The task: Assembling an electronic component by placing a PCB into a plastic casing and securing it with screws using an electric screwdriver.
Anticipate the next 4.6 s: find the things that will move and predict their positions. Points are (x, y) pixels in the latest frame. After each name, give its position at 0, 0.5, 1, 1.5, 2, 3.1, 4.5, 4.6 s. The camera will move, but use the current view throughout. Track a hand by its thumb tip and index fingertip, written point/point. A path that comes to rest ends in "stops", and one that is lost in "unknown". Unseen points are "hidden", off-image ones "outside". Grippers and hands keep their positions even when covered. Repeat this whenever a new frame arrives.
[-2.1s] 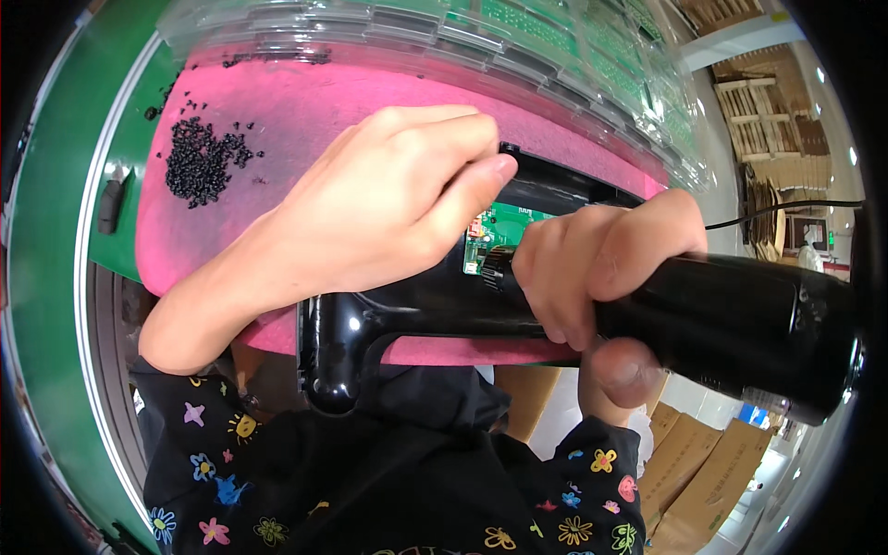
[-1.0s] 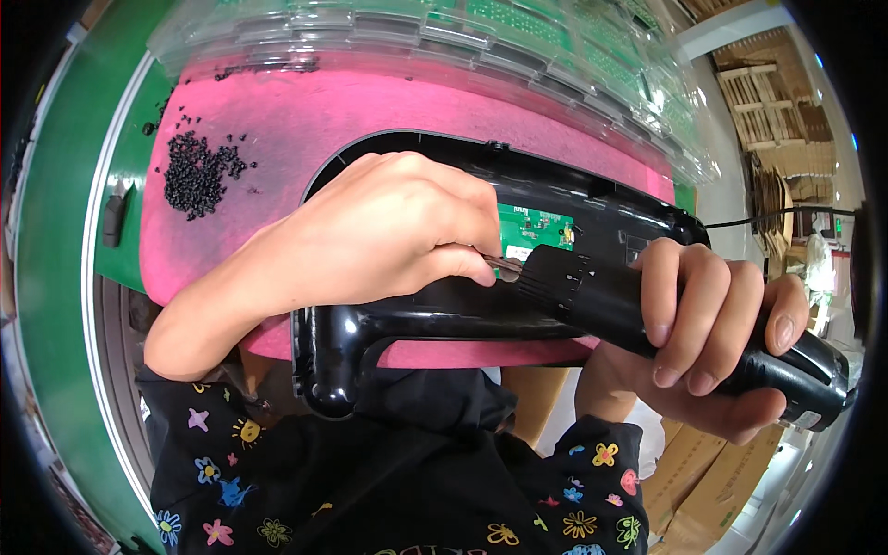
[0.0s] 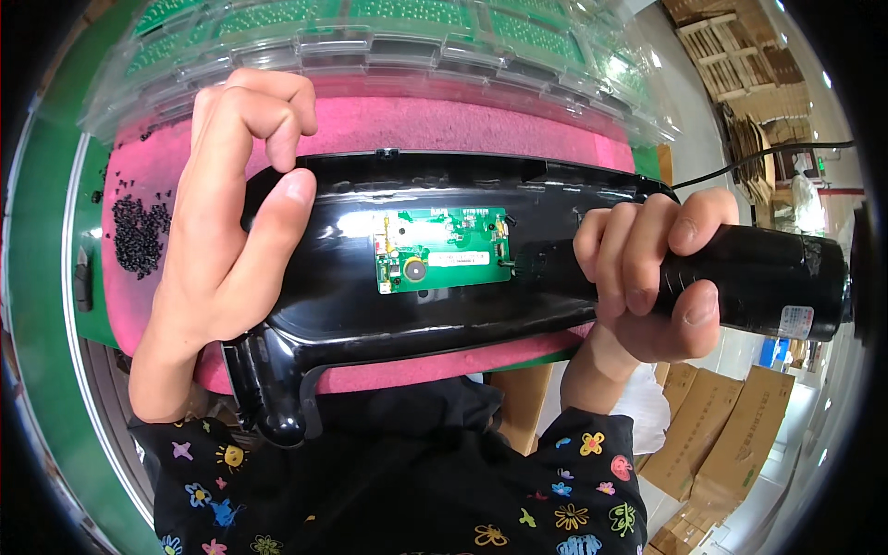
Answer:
black electric screwdriver: (694, 275) (679, 259) (626, 142) (599, 113) stops
black plastic casing with circuit board: (444, 266) (444, 266) (453, 298) (459, 253) (474, 252) hidden hidden hidden
left hand: (291, 187)/(285, 149) (320, 177)/(329, 129) (355, 227)/(329, 204) (340, 190)/(318, 173) (358, 197)/(340, 178) (35, 342)/(31, 324) unknown
right hand: (714, 301)/(689, 224) (671, 301)/(645, 206) (699, 184)/(687, 144) unknown

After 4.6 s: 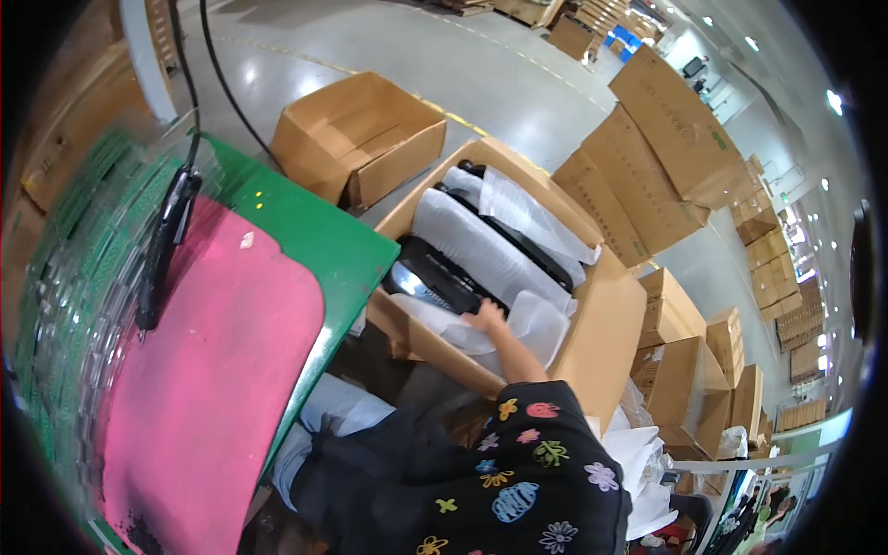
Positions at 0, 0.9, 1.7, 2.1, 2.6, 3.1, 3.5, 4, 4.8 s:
black plastic casing: (441, 280) (463, 249) (226, 410) (224, 401) (220, 400) (221, 411) stops
green circuit board: hidden hidden hidden hidden (100, 195) (54, 290) (111, 399) (210, 446) (202, 416)
right hand: (459, 317)/(482, 298) (504, 303)/(519, 295) (160, 337)/(171, 324) (94, 197)/(97, 190) (97, 213)/(94, 196) (58, 280)/(37, 291) (102, 369)/(73, 365) (235, 446)/(174, 394) (237, 391)/(185, 370)

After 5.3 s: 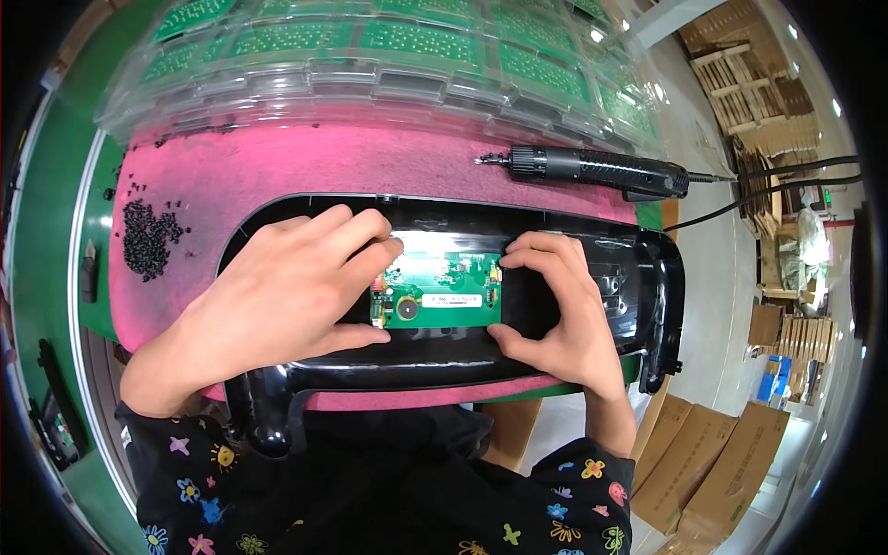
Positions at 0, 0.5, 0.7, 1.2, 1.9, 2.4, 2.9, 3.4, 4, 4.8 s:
black electric screwdriver: (597, 169) (597, 169) (597, 169) (620, 143) (627, 304) (589, 364) (644, 357) (646, 323) (619, 318) (587, 379)
green circuit board: (438, 289) (435, 290) (437, 286) (437, 286) (437, 286) (437, 286) (436, 290) (440, 292) (431, 291) (415, 295)
left hand: (366, 331)/(392, 252) (360, 310)/(378, 229) (239, 161)/(232, 128) (181, 189)/(183, 183) (376, 276)/(376, 260) (392, 330)/(378, 294) (383, 318)/(374, 295) (380, 333)/(408, 295) (379, 336)/(409, 294) (394, 328)/(385, 301)
right hand: (505, 325)/(512, 264) (521, 318)/(539, 228) (641, 231)/(678, 176) (689, 147)/(738, 137) (786, 302)/(760, 196) (748, 414)/(744, 306) (721, 401)/(754, 293) (634, 332)/(694, 236) (614, 344)/(680, 244) (719, 390)/(741, 303)

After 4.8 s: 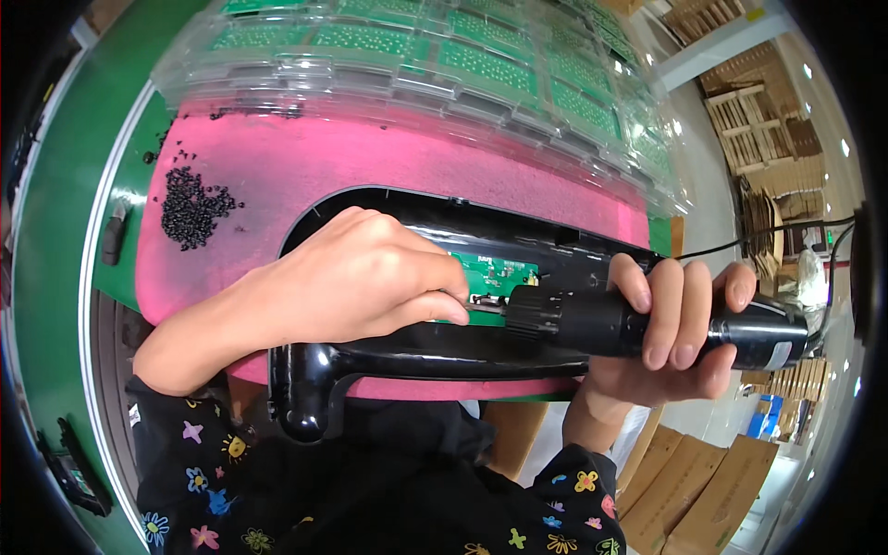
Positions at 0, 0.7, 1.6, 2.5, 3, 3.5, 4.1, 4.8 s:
black electric screwdriver: (652, 325) (626, 328) (633, 239) (636, 337) (638, 355) (633, 357) (631, 344) (629, 354)
left hand: (446, 320)/(439, 295) (437, 264)/(428, 254) (421, 247)/(431, 233) (443, 287)/(456, 268) (449, 301)/(457, 278) (446, 309)/(453, 284) (441, 250)/(462, 233) (435, 308)/(460, 275)
right hand: (729, 357)/(741, 295) (679, 389)/(713, 310) (483, 271)/(534, 185) (723, 404)/(753, 320) (700, 444)/(751, 347) (681, 443)/(732, 339) (489, 417)/(540, 319) (669, 432)/(693, 319)

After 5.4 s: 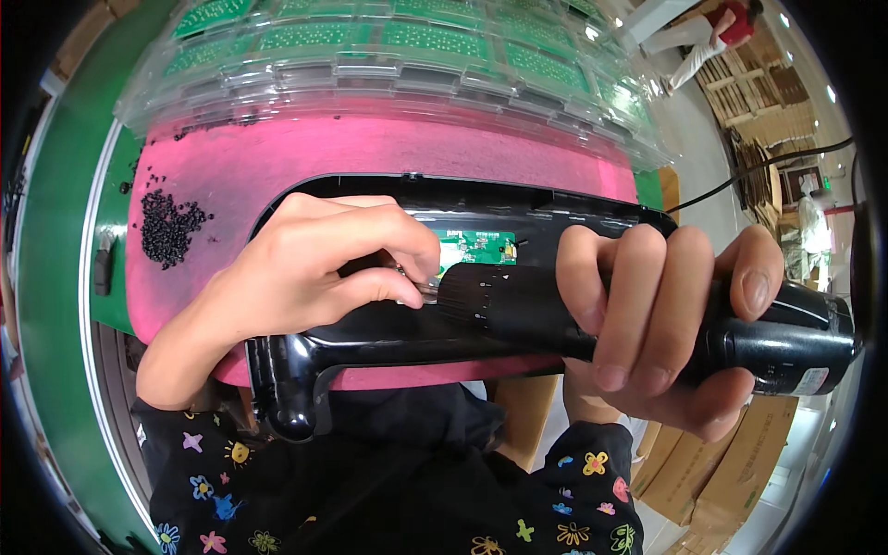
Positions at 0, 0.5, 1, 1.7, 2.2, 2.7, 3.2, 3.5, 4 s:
black electric screwdriver: (645, 319) (688, 266) (677, 271) (669, 282) (637, 217) (547, 212) stops
black plastic casing: (458, 282) (458, 282) (458, 282) (458, 282) (465, 280) (465, 281) (74, 287) (44, 353) (44, 310)
green circuit board: (469, 254) (469, 254) (469, 254) (469, 254) (469, 254) (450, 291) (32, 372) (36, 406) hidden
left hand: (423, 308)/(424, 265) (358, 256)/(340, 201) (347, 169)/(346, 130) (362, 170)/(360, 156) (373, 209)/(379, 169) (388, 233)/(371, 221) (58, 338)/(46, 314) (51, 375)/(54, 361) (34, 330)/(35, 342)
right hand: (733, 432)/(771, 286) (757, 341)/(716, 232) (684, 344)/(637, 235) (633, 326)/(672, 189) (716, 171)/(693, 154) (730, 245)/(761, 230) unknown

